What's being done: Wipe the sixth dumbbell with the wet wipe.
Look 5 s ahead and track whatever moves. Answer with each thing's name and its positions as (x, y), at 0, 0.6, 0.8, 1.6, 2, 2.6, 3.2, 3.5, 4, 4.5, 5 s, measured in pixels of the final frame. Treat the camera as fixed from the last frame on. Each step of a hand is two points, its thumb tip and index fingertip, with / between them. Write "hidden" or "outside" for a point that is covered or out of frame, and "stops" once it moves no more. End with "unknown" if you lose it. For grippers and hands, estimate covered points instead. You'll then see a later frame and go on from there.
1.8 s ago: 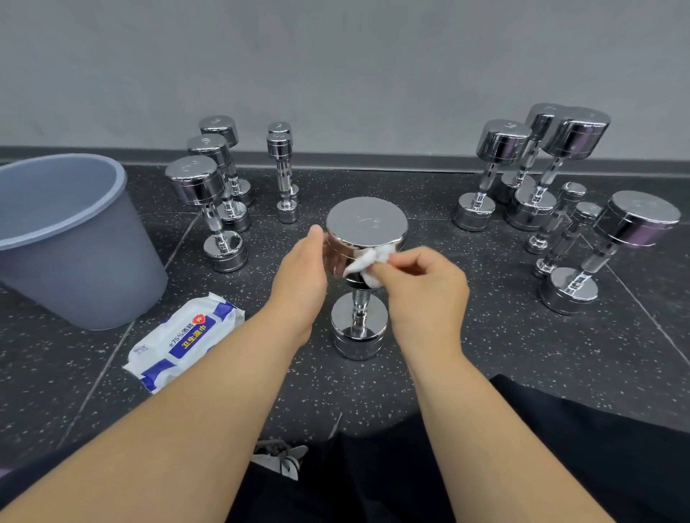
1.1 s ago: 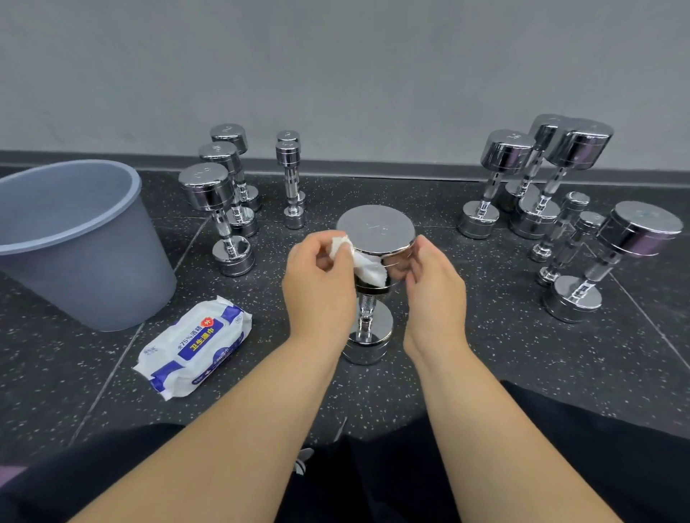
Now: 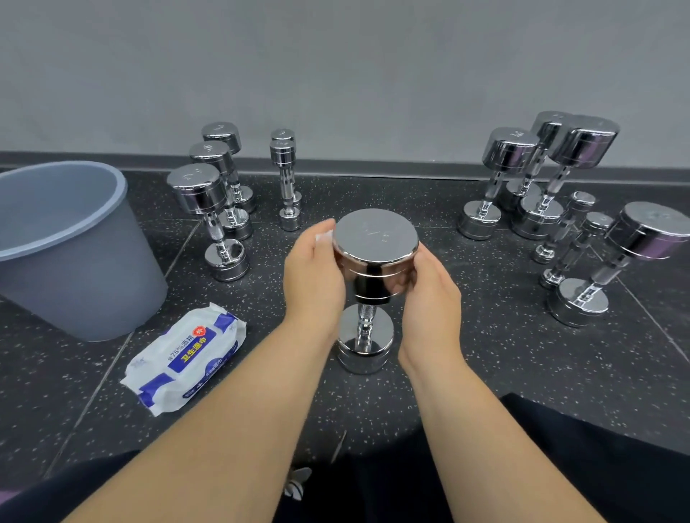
white wet wipe: (325, 237) (348, 214) (359, 209) (388, 212) (408, 223) (372, 200) (429, 231) (431, 251) (404, 297) (419, 281) (398, 302)
left hand: (326, 244)/(336, 222) (339, 202)/(367, 206) (351, 212)/(359, 195) (334, 212)/(350, 219) (339, 216)/(351, 223) (329, 228)/(340, 231) (332, 222)/(343, 233) (338, 228)/(343, 230) (335, 237)/(350, 236) (330, 254)/(343, 251) (329, 262)/(343, 263)
right hand: (411, 257)/(397, 250) (412, 252)/(391, 239) (407, 209)/(385, 215) (380, 242)/(372, 243) (393, 248)/(378, 241) (376, 219)/(376, 222) (419, 230)/(392, 226) (412, 252)/(386, 249) (400, 290)/(386, 286) (405, 299)/(407, 282) (394, 305)/(384, 286)

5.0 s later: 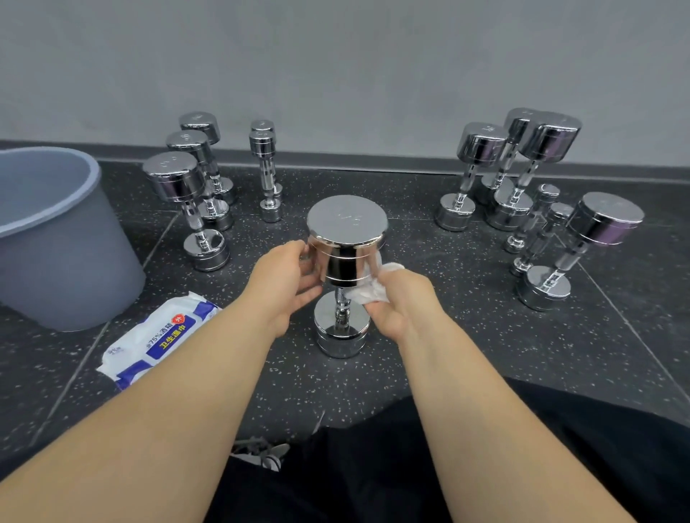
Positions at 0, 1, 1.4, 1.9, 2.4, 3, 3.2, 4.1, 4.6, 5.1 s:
white wet wipe: (373, 286) (337, 293) (325, 288) hidden hidden (335, 199) (332, 193) (397, 236) (380, 209) (391, 210)
left hand: (305, 247)/(319, 248) (325, 253)/(339, 253) (313, 266)/(326, 264) (304, 216)/(327, 230) (308, 209)/(323, 221) (306, 177)/(343, 195) (320, 189)/(340, 206) (305, 194)/(324, 211) (310, 198)/(327, 210) (310, 201)/(326, 210)
right hand: (369, 289)/(359, 270) (398, 276)/(403, 256) (390, 269)/(394, 253) (390, 208)/(372, 208) (402, 224)/(383, 220) (388, 225)/(370, 223) (384, 213)/(362, 216) (371, 239)/(363, 242) (364, 209)/(351, 217) (379, 221)/(361, 223)

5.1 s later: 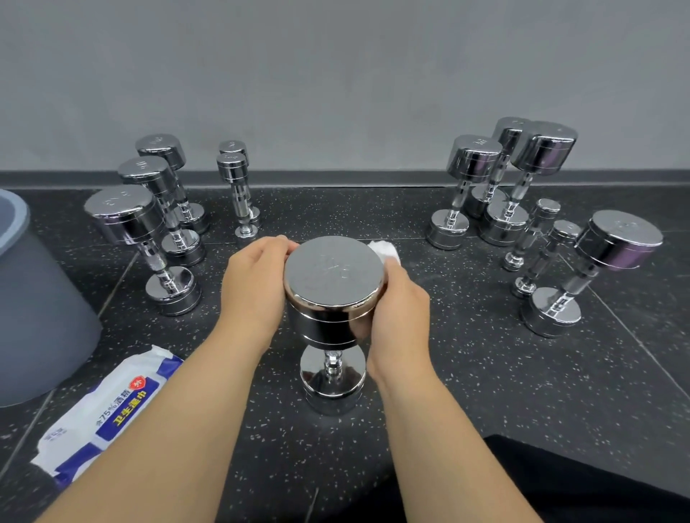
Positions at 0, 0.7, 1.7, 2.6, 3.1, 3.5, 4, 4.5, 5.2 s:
large chrome dumbbell: (333, 327) (331, 338) (331, 341) (353, 318) (382, 291) (409, 313) (418, 324) (416, 312) (418, 307)
white wet wipe: (385, 252) (328, 356) (327, 374) (381, 325) (395, 320) (413, 336) (433, 343) (421, 330) (436, 313)
left hand: (286, 244)/(306, 254) (274, 277)/(296, 284) (319, 370)/(330, 363) (366, 316)/(363, 299) (395, 290)/(383, 293) (426, 300)/(411, 304) (426, 299)/(423, 293) (410, 313)/(407, 304) (442, 308)/(427, 302)
right hand: (370, 264)/(349, 270) (343, 365)/(330, 342) (338, 368)/(336, 344) (346, 239)/(384, 204) (401, 218)/(402, 206) (437, 266)/(424, 247) (450, 291)/(439, 284) (447, 264)/(452, 280) (443, 257)/(447, 274)

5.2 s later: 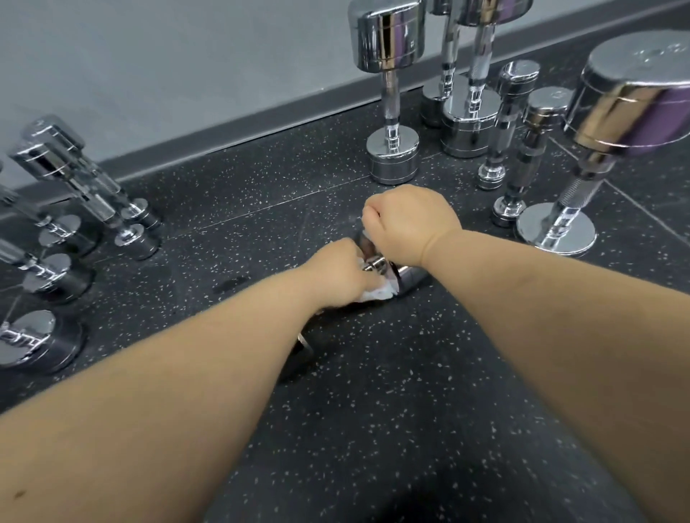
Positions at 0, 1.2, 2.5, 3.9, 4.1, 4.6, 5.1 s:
large chrome dumbbell: (345, 288) (335, 291) (336, 285) (336, 299) (337, 288) (331, 282) (331, 281)
white wet wipe: (378, 287) (344, 276) (333, 309) (333, 270) (324, 254) (317, 324) (312, 322)
left hand: (384, 278)/(364, 273) (328, 270)/(324, 286) (346, 303)/(333, 287) (314, 287)/(296, 309) (348, 255)/(316, 283) (326, 307)/(296, 299) (300, 305)/(294, 292)
right hand: (368, 203)/(380, 226) (363, 196)/(372, 220) (359, 192)/(373, 217) (378, 217)/(381, 228) (364, 207)/(369, 223) (356, 196)/(362, 210) (358, 196)/(364, 211)

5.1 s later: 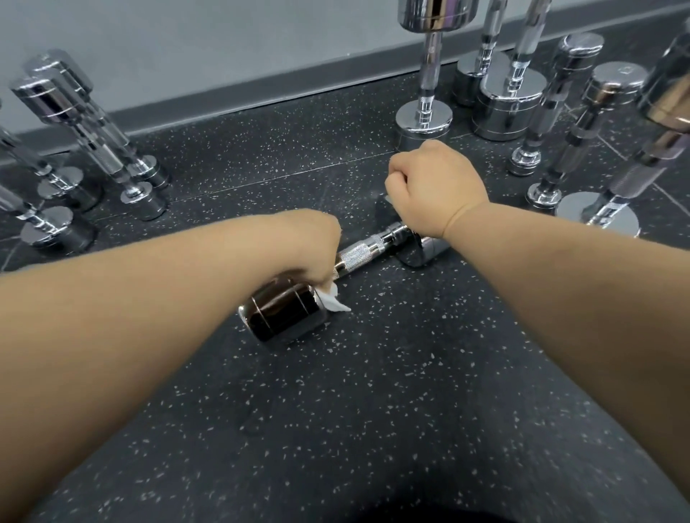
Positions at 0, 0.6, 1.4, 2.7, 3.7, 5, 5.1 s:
large chrome dumbbell: (355, 257) (356, 256) (373, 296) (376, 264) (290, 209) (142, 463) (158, 461)
white wet wipe: (331, 298) (349, 276) (288, 305) (249, 256) (175, 102) outside outside
left hand: (321, 279)/(314, 265) (378, 269)/(378, 239) (296, 354)/(278, 284) (332, 337)/(281, 235) (236, 153)/(205, 98) (200, 431)/outside (199, 430)/outside
right hand: (393, 168)/(396, 185) (391, 163)/(398, 183) (336, 334)/(327, 321) (346, 312)/(346, 289) (286, 250)/(297, 233) (8, 265)/(7, 302) (26, 291)/outside

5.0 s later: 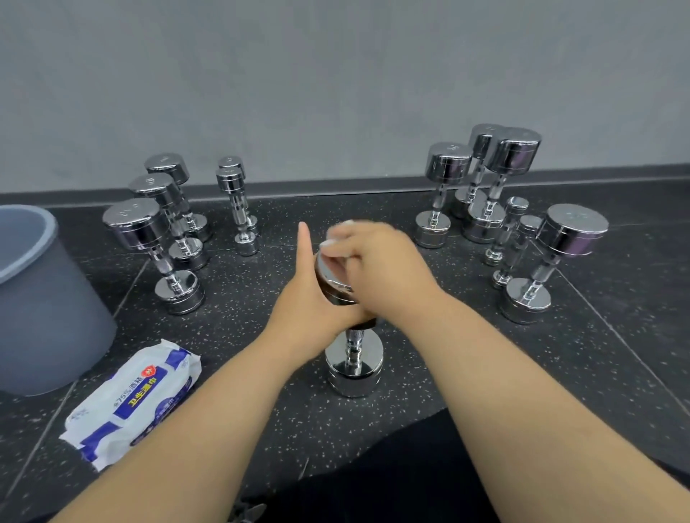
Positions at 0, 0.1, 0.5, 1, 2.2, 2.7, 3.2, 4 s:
white wet wipe: (335, 236) (333, 248) (347, 256) (314, 261) (360, 278) (360, 276) (364, 306) (381, 288)
left hand: (378, 308)/(298, 218) (375, 310)/(296, 221) (378, 311)/(298, 231) (375, 313)/(326, 250) (386, 318)/(316, 234) (381, 315)/(318, 236) (367, 327)/(335, 256) (354, 280)/(336, 225)
right hand: (348, 254)/(325, 265) (353, 260)/(320, 252) (363, 255)/(346, 246) (335, 263)/(305, 247) (350, 233)/(339, 236) (363, 257)/(345, 247) (394, 263)/(372, 250) (399, 261)/(384, 271)

